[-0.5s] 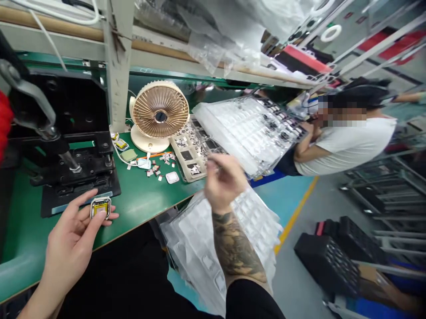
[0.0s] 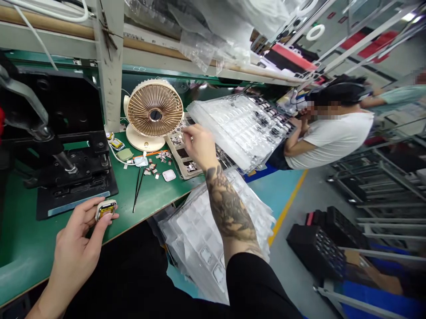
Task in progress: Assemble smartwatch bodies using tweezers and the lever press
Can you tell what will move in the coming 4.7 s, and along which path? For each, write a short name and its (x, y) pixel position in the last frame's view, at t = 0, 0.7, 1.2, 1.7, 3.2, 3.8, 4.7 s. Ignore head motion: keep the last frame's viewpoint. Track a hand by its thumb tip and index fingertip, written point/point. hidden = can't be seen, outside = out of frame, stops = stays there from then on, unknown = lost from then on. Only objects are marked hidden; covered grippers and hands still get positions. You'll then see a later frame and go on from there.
white smartwatch body: (106, 210) (106, 213) (106, 203) (111, 205) hidden (90, 209) (93, 206)
white watch back cover: hidden hidden hidden hidden hidden (145, 198) (91, 201)
left hand: (111, 214)/(104, 199) (110, 215)/(109, 208) (99, 208)/(99, 186) (101, 210)/(100, 187) unknown
right hand: (184, 134)/(178, 134) (193, 132)/(187, 131) (110, 203)/(110, 209) (112, 204)/(114, 210) (209, 266)/(201, 242) (129, 213)/(122, 201) (81, 210)/(70, 203)

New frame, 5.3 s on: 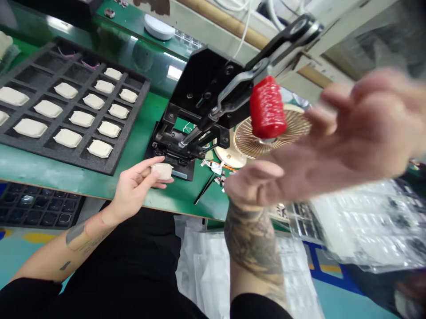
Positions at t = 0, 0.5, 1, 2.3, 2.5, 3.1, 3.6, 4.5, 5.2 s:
black tweezers: (205, 188) (205, 188) (205, 188) (205, 188) (205, 188) (201, 197) (233, 191) (227, 194) (232, 194)
white smartwatch body: (162, 172) (157, 184) (157, 167) (178, 152) hidden hidden hidden hidden hidden
white watch back cover: (162, 170) (157, 182) (157, 167) (178, 151) hidden hidden hidden hidden hidden
closed white smartwatch body: hidden (174, 149) (174, 154) (40, 80) hidden hidden hidden hidden hidden
press lever with red handle: (268, 108) hidden hidden hidden hidden (238, 124) stops
purple smartwatch body: (91, 64) (91, 64) (91, 64) (91, 64) (91, 64) (127, 112) (174, 171) (186, 184) (185, 180)
left hand: (163, 173)/(164, 158) (161, 189)/(162, 174) (160, 173)/(162, 156) (32, 79)/(31, 71) (46, 68)/(54, 63) unknown

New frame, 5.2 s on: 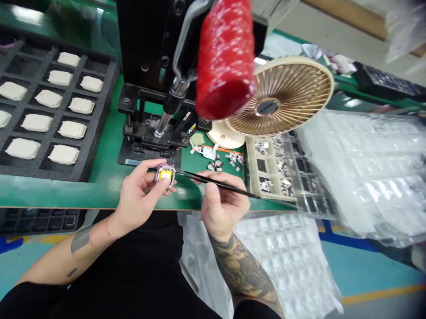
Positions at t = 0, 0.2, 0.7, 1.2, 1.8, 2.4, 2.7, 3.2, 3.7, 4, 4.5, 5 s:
black tweezers: (220, 184) (264, 207) (239, 193) (218, 188) (201, 183) stops
purple smartwatch body: (166, 175) (162, 171) (166, 175) (164, 175) (167, 180) (172, 187) (170, 189) (314, 235) (291, 219) (279, 231) (174, 187) (174, 190)
stack of clear plastic trays: (366, 170) (366, 170) (366, 170) (366, 170) (366, 170) outside outside (423, 166) (420, 168) (403, 167) (391, 172) (391, 172)
clear compartment tray of small parts: (310, 175) (310, 175) (310, 175) (310, 175) (310, 175) (310, 175) (310, 175) (320, 178) (315, 184) (311, 183) stops
left hand: (171, 177)/(167, 162) (162, 172)/(162, 159) (156, 171)/(166, 161) (167, 176)/(164, 160) (172, 182)/(167, 172) (176, 193)/(173, 178) (175, 195)/(171, 181) (309, 236)/(314, 240) (290, 221)/(297, 221) (276, 234)/(285, 234) (178, 192)/(179, 186) (179, 192)/(179, 192)
right hand: (202, 183)/(208, 178) (265, 205)/(258, 207) (219, 190)/(225, 184) (335, 233)/(317, 229) (209, 185)/(199, 179) (372, 201)/(380, 194) (348, 202)/(388, 181) (381, 209)/(398, 186) (352, 204)/(369, 187) (324, 185)/(317, 184) (335, 186)/(333, 182) (181, 185)/(179, 183)

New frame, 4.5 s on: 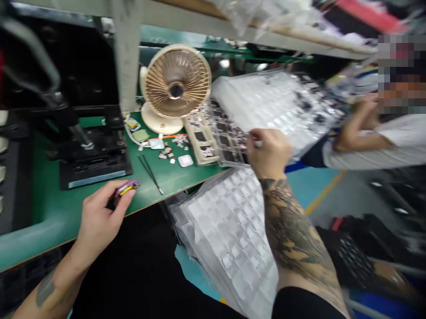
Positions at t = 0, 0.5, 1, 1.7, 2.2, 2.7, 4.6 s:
purple smartwatch body: (126, 189) (123, 192) (123, 192) (113, 189) (112, 188) (114, 180) (78, 197)
purple watch back cover: (186, 160) (186, 160) (186, 160) (186, 160) (181, 161) (152, 169) (87, 193)
left hand: (131, 191)/(132, 185) (131, 191)/(131, 191) (130, 190)/(129, 197) (123, 187)/(115, 176) (120, 184)/(114, 168) (118, 185)/(112, 167) (88, 203)/(81, 183)
right hand: (248, 135)/(247, 132) (127, 184)/(119, 184) (127, 195)/(117, 187) (164, 217)/(159, 209) (187, 166)/(176, 158) (153, 179)/(142, 166) (96, 172)/(67, 165)

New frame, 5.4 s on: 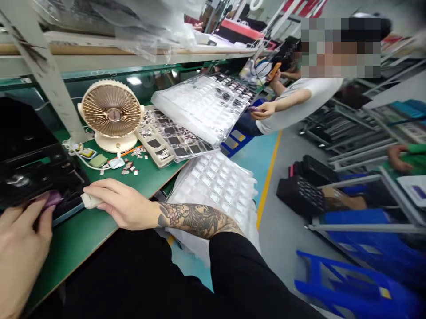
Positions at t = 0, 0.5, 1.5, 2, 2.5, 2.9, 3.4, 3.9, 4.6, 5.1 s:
white smartwatch body: (91, 200) (126, 184) hidden hidden (89, 227) stops
white watch back cover: (91, 199) (126, 183) hidden hidden (89, 227) stops
closed purple smartwatch body: hidden hidden hidden hidden (262, 134) (149, 194) (141, 204) (118, 199) (133, 210) (135, 208)
left hand: (55, 212)/(52, 196) (67, 218)/(59, 193) unknown
right hand: (97, 204)/(85, 191) (129, 191)/(115, 177) unknown

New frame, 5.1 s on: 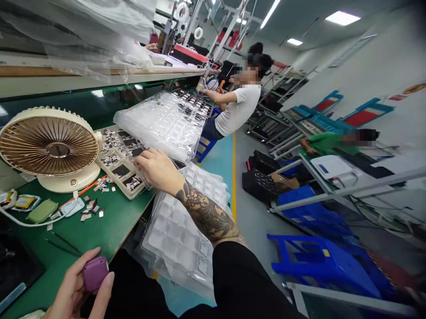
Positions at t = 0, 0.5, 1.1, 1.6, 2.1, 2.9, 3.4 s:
closed purple smartwatch body: (95, 273) (98, 269) hidden hidden (92, 264) (77, 255) (90, 250)
right hand: (138, 166)/(136, 166) (159, 156)/(152, 156) (155, 154)/(153, 155) (157, 153)/(154, 155) (134, 187)/(131, 185) (86, 249)/(86, 248) (94, 241)/(93, 236)

